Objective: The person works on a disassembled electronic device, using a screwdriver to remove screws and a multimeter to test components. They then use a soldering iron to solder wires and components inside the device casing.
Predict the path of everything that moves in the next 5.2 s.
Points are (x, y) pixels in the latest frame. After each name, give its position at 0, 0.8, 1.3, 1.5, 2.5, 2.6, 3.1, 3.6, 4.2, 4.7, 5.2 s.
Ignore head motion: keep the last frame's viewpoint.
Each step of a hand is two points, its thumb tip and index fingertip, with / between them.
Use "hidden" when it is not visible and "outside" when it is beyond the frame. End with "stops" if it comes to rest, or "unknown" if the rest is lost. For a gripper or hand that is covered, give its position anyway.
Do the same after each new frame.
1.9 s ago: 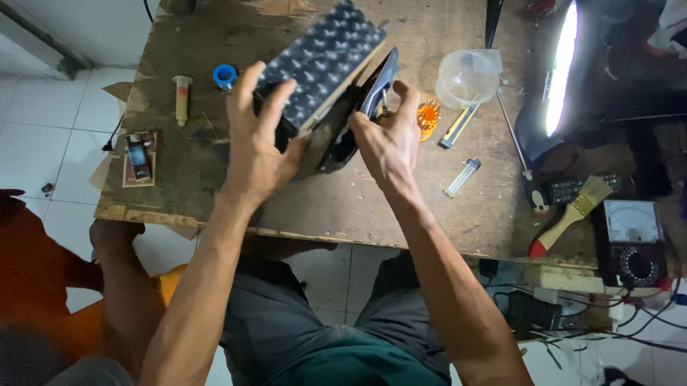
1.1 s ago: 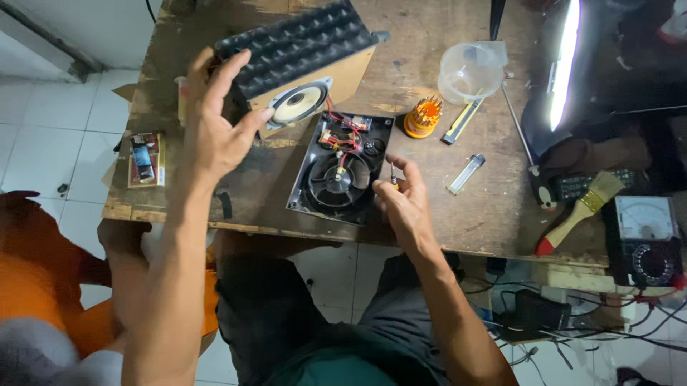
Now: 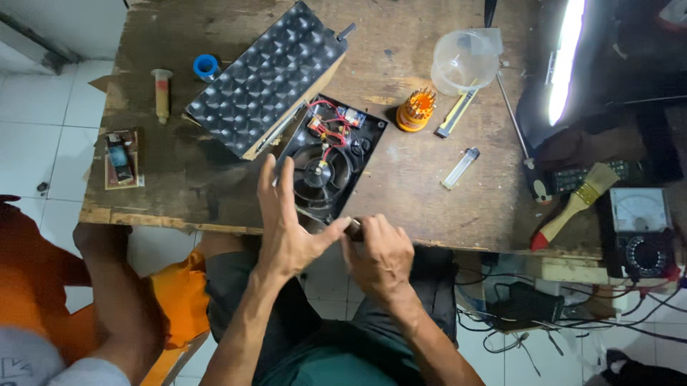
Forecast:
black patterned speaker cabinet: (268, 81) (268, 81) (268, 81) (268, 81) (291, 132) (291, 134) (289, 120) (296, 137) (293, 137) (285, 134) (285, 134)
black speaker front panel with circuit boards: (331, 161) (299, 172) (295, 170) (296, 172) (313, 197) stops
red and yellow screwdriver: (354, 227) hidden hidden hidden (422, 184) stops
blue cylindrical battery: hidden hidden hidden hidden hidden hidden hidden hidden (314, 47) (341, 101) (346, 128)
black battery holder with wires: hidden hidden hidden hidden hidden hidden hidden hidden (309, 52) (338, 96) (349, 125)
left hand: (350, 224)/(288, 157) (267, 235)/(268, 167) (309, 197)/(302, 165) (308, 200)/(304, 168) (280, 206)/(279, 192) (281, 206)/(279, 195) (323, 187)/(312, 130) (306, 82)/(296, 70) (300, 64)/(298, 46) (314, 127)/(319, 106) (335, 161)/(346, 110)
right hand: (344, 227)/(354, 222) (400, 169)/(412, 144) (391, 171)/(401, 146) (392, 172)/(397, 150) (374, 160)/(381, 132) (366, 162)/(376, 133) (353, 168)/(371, 132) (353, 173)/(369, 141) (354, 174)/(373, 145) (378, 145)/(412, 106) (344, 140)/(359, 112)

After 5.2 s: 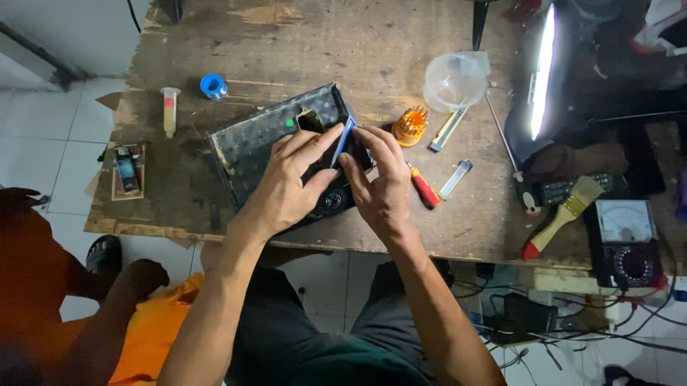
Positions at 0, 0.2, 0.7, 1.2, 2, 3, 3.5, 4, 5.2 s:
red and yellow screwdriver: (424, 188) (424, 188) (424, 188) (417, 182) (410, 175) (385, 169) hidden hidden (369, 159)
blue cylindrical battery: (342, 143) (339, 143) (344, 145) (343, 146) (334, 157) (338, 159) (341, 157) (344, 152) (332, 166)
black battery holder with wires: (346, 139) (342, 141) (346, 143) (346, 143) (334, 152) (337, 154) (341, 152) (344, 148) (332, 162)
left hand: (332, 173)/(342, 126) (334, 170)/(343, 131) (332, 169)/(347, 136) (330, 169)/(348, 129) (343, 162)/(349, 134) (352, 164)/(348, 141) (350, 163)/(347, 140) (351, 169)/(347, 138) (347, 173)/(351, 139)
right hand: (341, 153)/(354, 128) (333, 161)/(346, 136) (338, 170)/(346, 157) (425, 139)/(425, 130) (417, 169)/(422, 165) (381, 171)/(376, 155) (372, 165)/(362, 150) (368, 162)/(364, 156) (356, 163)/(355, 163)

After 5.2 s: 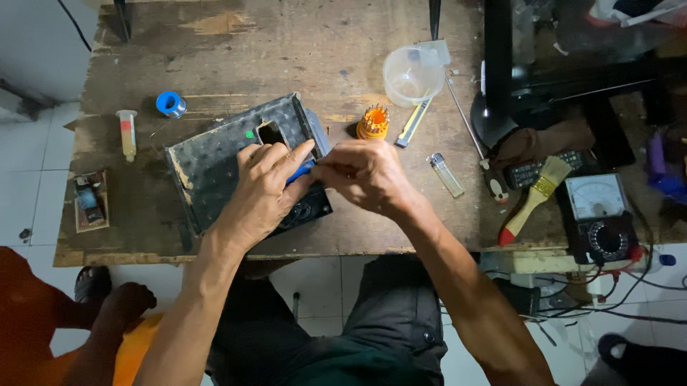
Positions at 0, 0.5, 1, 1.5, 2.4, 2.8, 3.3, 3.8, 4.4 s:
red and yellow screwdriver: (325, 165) (438, 122) (403, 122) (387, 123) (371, 137) (395, 147) (388, 155) (434, 170) (365, 214)
orange screwdriver bit holder: (372, 123) (372, 123) (372, 123) (372, 123) (371, 133) (380, 150) (387, 149) (394, 148) (387, 149)
small metal screwdriver bit: hidden (435, 103) (392, 107) (378, 109) (363, 131) (388, 139) (380, 150) (369, 168) (355, 193)
left hand: (311, 179)/(311, 144) (319, 179)/(307, 138) (317, 182)/(283, 122) (310, 178)/(272, 120) (313, 181)/(292, 138) (396, 188)/(385, 149) (388, 167)/(386, 141) (394, 174)/(376, 133) (317, 201)/(324, 198)
right hand: (317, 169)/(316, 169) (411, 115)/(410, 110) (386, 117)/(387, 111) (375, 119)/(381, 122) (372, 138)/(376, 138) (391, 150)/(392, 145) (391, 158)/(389, 156) (414, 153)/(409, 148) (338, 215)/(349, 195)

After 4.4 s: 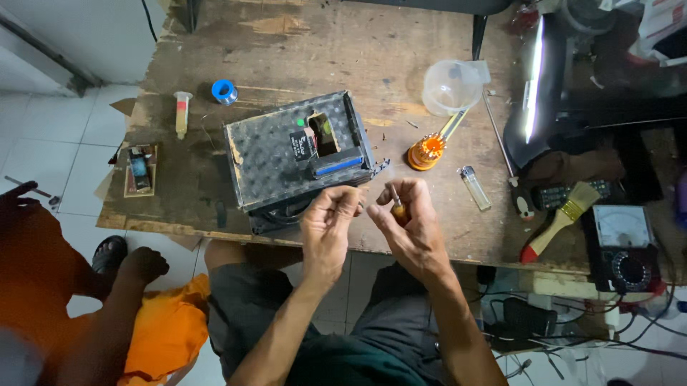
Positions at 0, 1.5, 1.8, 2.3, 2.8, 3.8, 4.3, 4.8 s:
red and yellow screwdriver: (398, 211) (415, 222) (392, 227) (384, 226) (382, 214) (380, 189) (371, 181) (382, 177)
blue cylindrical battery: (339, 166) (339, 166) (339, 166) (339, 166) (339, 166) (354, 169) stops
black battery holder with wires: (338, 161) (338, 161) (338, 161) (338, 161) (338, 161) (352, 165) stops
small metal screwdriver bit: (392, 190) (432, 177) stops
small metal screwdriver bit: (361, 204) (373, 207) (369, 213) (367, 214) (367, 201) (368, 173) hidden hidden
left hand: (355, 193)/(361, 192) (367, 200)/(367, 201) (364, 203)/(364, 205) (363, 204)/(361, 206) (363, 204)/(364, 210) (361, 173)/(364, 155) (360, 176)/(359, 157) (357, 172)/(358, 159)
right hand: (372, 209)/(385, 192) (400, 218)/(399, 206) (376, 226)/(375, 210) (372, 225)/(371, 210) (369, 221)/(369, 208) (376, 188)/(369, 165) (371, 183)/(364, 167) (374, 183)/(367, 177)

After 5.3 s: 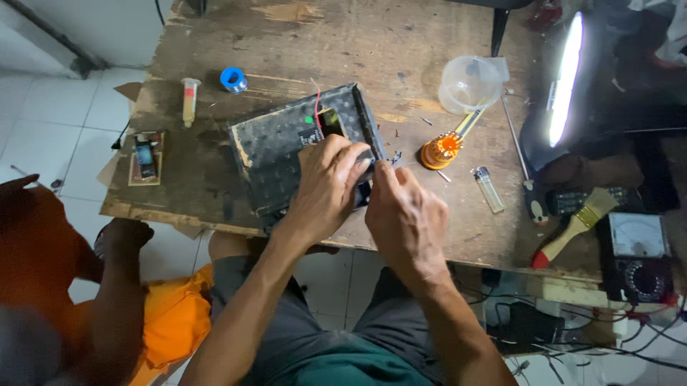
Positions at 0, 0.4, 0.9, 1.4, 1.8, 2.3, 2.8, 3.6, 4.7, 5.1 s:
red and yellow screwdriver: (393, 173) (392, 171) (403, 177) (384, 172) (390, 177) (396, 183) (396, 190) (420, 217) (422, 188) (420, 190)
blue cylindrical battery: (368, 169) (365, 167) (367, 167) (363, 168) (364, 168) (368, 167) (369, 169) (394, 182) (382, 235) (368, 240)
black battery holder with wires: hidden hidden hidden (364, 163) (366, 161) (368, 172) (368, 174) (363, 174) (349, 159) (349, 159)
small metal screwdriver bit: hidden hidden hidden hidden hidden hidden (376, 177) (435, 181) (425, 164) (421, 158)
left hand: (368, 165)/(371, 152) (364, 158)/(367, 155) (367, 158)/(369, 157) (369, 178)/(368, 150) (372, 178)/(368, 150) (365, 160)/(371, 153) (365, 155)/(368, 145) (349, 156)/(360, 147) (380, 227)/(374, 215) (376, 246)/(364, 222)
right hand: (382, 180)/(375, 168) (383, 175)/(376, 166) (382, 176)/(378, 167) (386, 175)/(380, 168) (385, 178)/(383, 174) (382, 180)/(381, 176) (380, 187)/(378, 174) (416, 189)/(410, 182) (413, 209)/(437, 166) (430, 238)/(438, 207)

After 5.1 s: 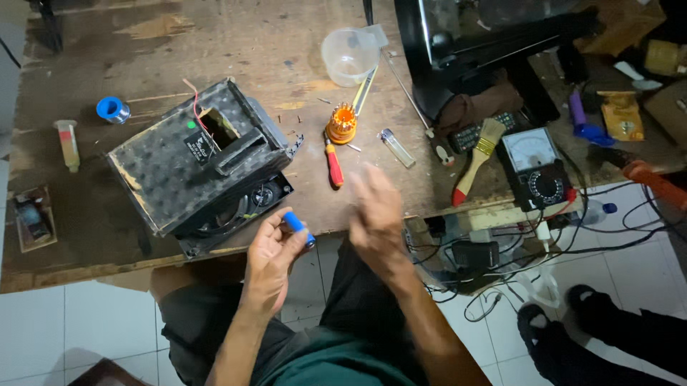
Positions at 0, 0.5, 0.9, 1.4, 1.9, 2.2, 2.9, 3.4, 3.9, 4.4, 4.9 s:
blue cylindrical battery: (298, 228) (299, 231) (293, 230) (302, 244) (321, 257) (349, 271) hidden hidden (310, 335) hidden hidden
black analog multimeter: (537, 168) (536, 163) (501, 201) (388, 164) (397, 180) stops
red and black test leads: hidden hidden hidden (450, 230) (453, 244) (467, 228) (399, 258) (353, 261) (387, 259) (280, 259) (284, 265)
left hand: (304, 230)/(290, 212) (310, 249)/(297, 214) (303, 245)/(294, 213) (315, 266)/(301, 224) (337, 261)/(335, 247) (370, 273)/(373, 263) (400, 310)/(404, 314) (351, 242)/(355, 255) (315, 340)/(356, 323) (299, 250)/(313, 266) (304, 269)/(311, 295)
right hand: (354, 208)/(349, 176) (514, 193)/(556, 171) (475, 230)/(521, 206) (367, 192)/(407, 157) (465, 260)/(460, 259) (489, 249)/(484, 236) (419, 288)/(401, 278) (384, 318)/(390, 268) (407, 248)/(387, 245) (395, 302)/(382, 292) (415, 203)/(395, 194)

